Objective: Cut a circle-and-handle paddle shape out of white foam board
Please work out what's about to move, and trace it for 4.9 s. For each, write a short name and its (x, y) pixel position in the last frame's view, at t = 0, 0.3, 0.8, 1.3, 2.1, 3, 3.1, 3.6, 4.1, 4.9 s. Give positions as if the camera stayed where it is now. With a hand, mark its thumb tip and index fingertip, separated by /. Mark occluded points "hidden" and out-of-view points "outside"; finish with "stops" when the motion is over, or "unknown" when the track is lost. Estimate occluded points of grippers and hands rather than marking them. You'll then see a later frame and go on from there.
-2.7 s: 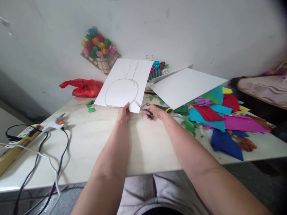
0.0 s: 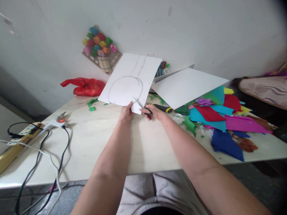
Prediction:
white foam board with paddle outline: (130, 82) (129, 81) (127, 81) (131, 79) (129, 82) (98, 85) (99, 86) (116, 77) (125, 68) (135, 68)
black-handled scissors: (144, 108) (144, 108) (143, 108) (144, 108) (144, 107) (143, 110) (143, 110) (144, 114) stops
left hand: (133, 101)/(131, 101) (133, 101)/(131, 101) (131, 101)/(130, 100) (134, 101)/(132, 101) (131, 100)/(130, 103) (117, 99)/(120, 101) (118, 98)/(121, 102) (126, 97)/(127, 101) (132, 98)/(132, 103) (135, 98)/(135, 102)
right hand: (138, 110)/(143, 113) (138, 111)/(142, 112) (137, 111)/(139, 109) (138, 109)/(142, 109) (138, 109)/(141, 107) (143, 116)/(145, 113) (143, 116)/(145, 113) (145, 113)/(144, 111) (139, 106)/(142, 111) (141, 109)/(139, 109)

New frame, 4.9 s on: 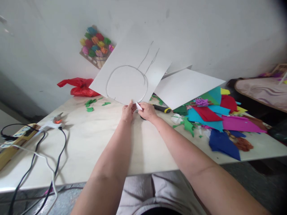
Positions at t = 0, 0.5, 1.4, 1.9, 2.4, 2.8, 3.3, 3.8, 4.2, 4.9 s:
white foam board with paddle outline: (133, 68) (134, 69) (130, 72) (118, 78) (126, 78) (141, 79) (143, 77) (135, 85) (131, 87) (122, 89)
black-handled scissors: (143, 116) (143, 116) (143, 116) (143, 116) (143, 116) (143, 116) (143, 116) (143, 116) (143, 114) (149, 110)
small white foam offcut: (139, 107) (139, 108) (143, 109) (149, 101) hidden hidden hidden hidden hidden hidden
left hand: (133, 99)/(134, 103) (132, 98)/(132, 103) (128, 99)/(129, 103) (122, 100)/(123, 102) (126, 99)/(127, 101) (130, 100)/(130, 102) (136, 103)/(134, 104) (131, 101)/(129, 105) (130, 100)/(127, 105) (125, 100)/(123, 104)
right hand: (140, 110)/(137, 110) (141, 111)/(145, 112) (145, 110)/(149, 111) (149, 103)/(150, 105) (149, 100)/(151, 102) unknown

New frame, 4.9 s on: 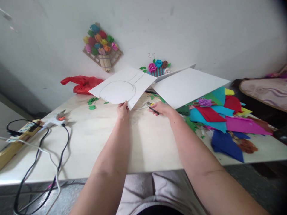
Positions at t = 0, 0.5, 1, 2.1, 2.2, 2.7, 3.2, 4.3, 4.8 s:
white foam board with paddle outline: (125, 87) (128, 85) (133, 84) (131, 84) stops
black-handled scissors: (152, 109) (147, 110) (144, 109) stops
left hand: (127, 98)/(125, 103) (130, 99)/(127, 102) (132, 99)/(129, 102) (130, 100)/(128, 101) (131, 100)/(129, 100) (131, 100)/(129, 100) (131, 100)/(129, 100) (132, 101)/(131, 100) (133, 101)/(131, 99)
right hand: (147, 110)/(150, 111) (141, 107)/(145, 112) (138, 107)/(143, 112) (136, 110)/(143, 112) (136, 109)/(143, 112) (137, 109)/(143, 112) (137, 108)/(144, 111) (137, 109)/(146, 112) (137, 110)/(145, 112)

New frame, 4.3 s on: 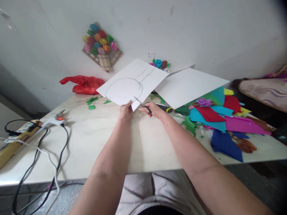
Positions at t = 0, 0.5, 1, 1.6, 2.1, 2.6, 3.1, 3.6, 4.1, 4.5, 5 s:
white foam board with paddle outline: (132, 84) (130, 83) (136, 81) (134, 82) (133, 86) (118, 82) (119, 81) (117, 80) (125, 81) (128, 81) (127, 81)
black-handled scissors: (144, 107) (144, 108) (144, 108) (144, 106) (144, 108) (149, 114) (150, 111) (147, 115) (154, 106) stops
small white foam offcut: hidden hidden (137, 108) (135, 109) (134, 122) (134, 122) (136, 114) (137, 112) hidden hidden hidden
left hand: (132, 101)/(130, 100) (133, 101)/(131, 99) (136, 101)/(134, 97) (134, 100)/(134, 101) (132, 99)/(134, 102) (123, 97)/(124, 99) (124, 97)/(125, 99) (123, 97)/(124, 99) (128, 98)/(129, 100) stops
right hand: (137, 109)/(146, 111) (136, 110)/(145, 112) (138, 107)/(144, 111) (138, 108)/(144, 111) (138, 109)/(144, 113) (148, 117)/(149, 119) (145, 116)/(150, 115) (143, 121)/(149, 119) (147, 105)/(153, 108) (149, 102)/(152, 106) (151, 105)/(152, 109)

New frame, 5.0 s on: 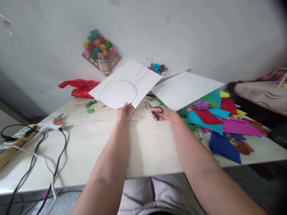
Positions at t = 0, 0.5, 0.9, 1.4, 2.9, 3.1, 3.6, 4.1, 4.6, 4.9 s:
white foam board with paddle outline: (126, 85) (135, 86) (135, 86) (133, 90) (133, 89) (133, 87) (136, 88) stops
black-handled scissors: (153, 109) (150, 110) (149, 109) (146, 110) (144, 110) stops
left hand: (128, 101)/(127, 102) (131, 103)/(131, 104) (131, 103)/(130, 104) (129, 102)/(129, 103) (131, 105)/(129, 103) (131, 105)/(128, 104) (133, 105)/(130, 103) stops
right hand: (150, 108)/(151, 112) (147, 108)/(148, 112) (145, 110)/(149, 113) (140, 114)/(147, 114) (137, 112)/(146, 114) (137, 112)/(144, 114) (140, 108)/(142, 114) stops

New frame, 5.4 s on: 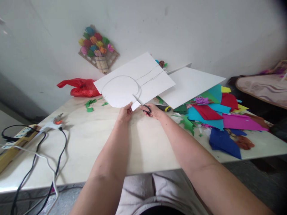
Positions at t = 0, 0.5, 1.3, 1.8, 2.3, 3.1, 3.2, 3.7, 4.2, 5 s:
white foam board with paddle outline: (135, 81) (135, 81) (120, 81) (120, 85) (130, 83) (138, 79) (138, 79) (139, 76) (141, 72) (125, 81)
black-handled scissors: (143, 105) (143, 105) (142, 109) (142, 111) (140, 114) stops
small white foam offcut: hidden hidden (130, 104) (130, 104) (134, 105) (139, 107) (139, 107) (140, 108) (142, 108) (151, 102)
left hand: (132, 103)/(130, 101) (132, 103)/(130, 101) (125, 101)/(123, 100) (124, 101)/(123, 100) (129, 100)/(128, 101) (135, 99)/(135, 103) (135, 100)/(135, 103) (137, 100)/(137, 104) (138, 100)/(138, 103) (124, 101)/(127, 101)
right hand: (138, 107)/(143, 110) (138, 108)/(143, 110) (137, 114)/(142, 114) (141, 117)/(145, 115) (140, 110)/(140, 112) (140, 106)/(143, 109) (140, 106)/(142, 109) (141, 105)/(142, 109) (142, 106)/(143, 108) (153, 102)/(151, 103)

